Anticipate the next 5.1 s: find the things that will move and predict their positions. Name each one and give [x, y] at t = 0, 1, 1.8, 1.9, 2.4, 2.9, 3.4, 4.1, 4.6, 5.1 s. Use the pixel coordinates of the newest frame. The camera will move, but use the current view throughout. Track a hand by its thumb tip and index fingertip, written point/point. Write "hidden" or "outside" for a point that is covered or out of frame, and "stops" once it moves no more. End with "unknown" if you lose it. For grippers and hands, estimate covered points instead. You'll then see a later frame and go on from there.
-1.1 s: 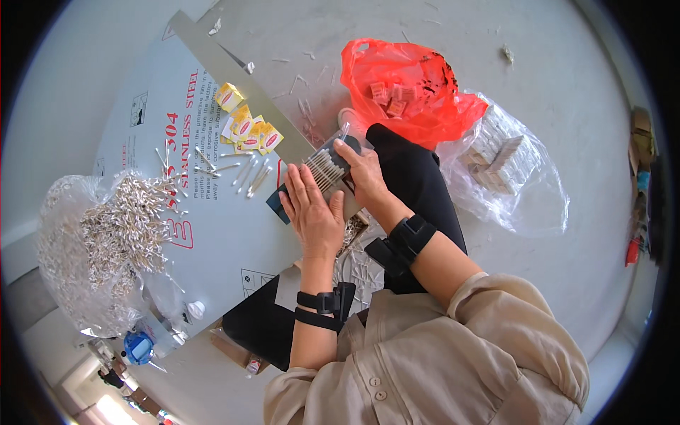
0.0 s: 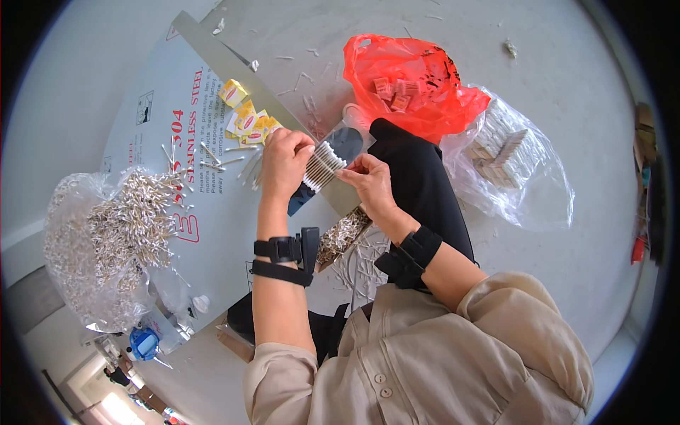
yellow paper label: [249, 120] [249, 120] [249, 120] [249, 120] [248, 123] [248, 127] [254, 158] [301, 189] [310, 179] [312, 178]
left hand: [309, 149]/[307, 145] [337, 190]/[291, 169] [332, 189]/[292, 169] [294, 182]/[268, 168] [246, 135]/[234, 128] [249, 130]/[236, 127] [246, 152]/[249, 151] [296, 176]/[297, 176] [308, 166]/[301, 172] [311, 162]/[302, 170]
right hand: [337, 172]/[346, 173] [333, 146]/[335, 146] [335, 148]/[335, 147] [335, 148]/[336, 147] [338, 148]/[340, 148] [336, 149]/[337, 149] [336, 148]/[336, 148] stops

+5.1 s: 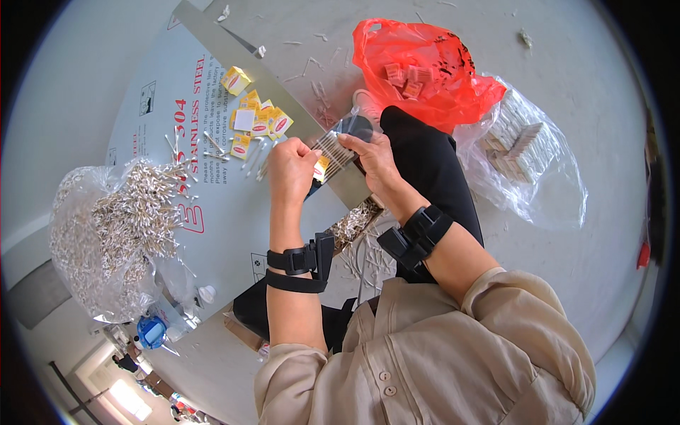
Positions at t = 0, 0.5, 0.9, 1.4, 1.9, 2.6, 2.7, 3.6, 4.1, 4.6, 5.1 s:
small clear plastic pouch: [352, 131] [353, 130] [352, 131] [349, 133] [349, 132] [343, 133] [342, 133] [339, 143] [341, 140] [337, 145] [342, 142]
yellow paper label: [319, 168] [317, 166] [324, 160] [321, 161] [331, 154] [333, 153] [331, 153] [337, 151] [338, 148] [332, 152] [325, 157]
left hand: [318, 151]/[309, 159] [313, 161]/[305, 160] [319, 156]/[312, 150] [317, 169]/[298, 154] [363, 180]/[319, 148] stops
right hand: [340, 138]/[340, 138] [341, 137]/[341, 137] [340, 138]/[340, 138] [340, 135]/[342, 135] [347, 133]/[342, 137] [330, 135]/[332, 138] [327, 136]/[331, 140] [335, 161]/[347, 168] [328, 137]/[328, 139] [323, 142]/[325, 143] [342, 146]/[346, 154]

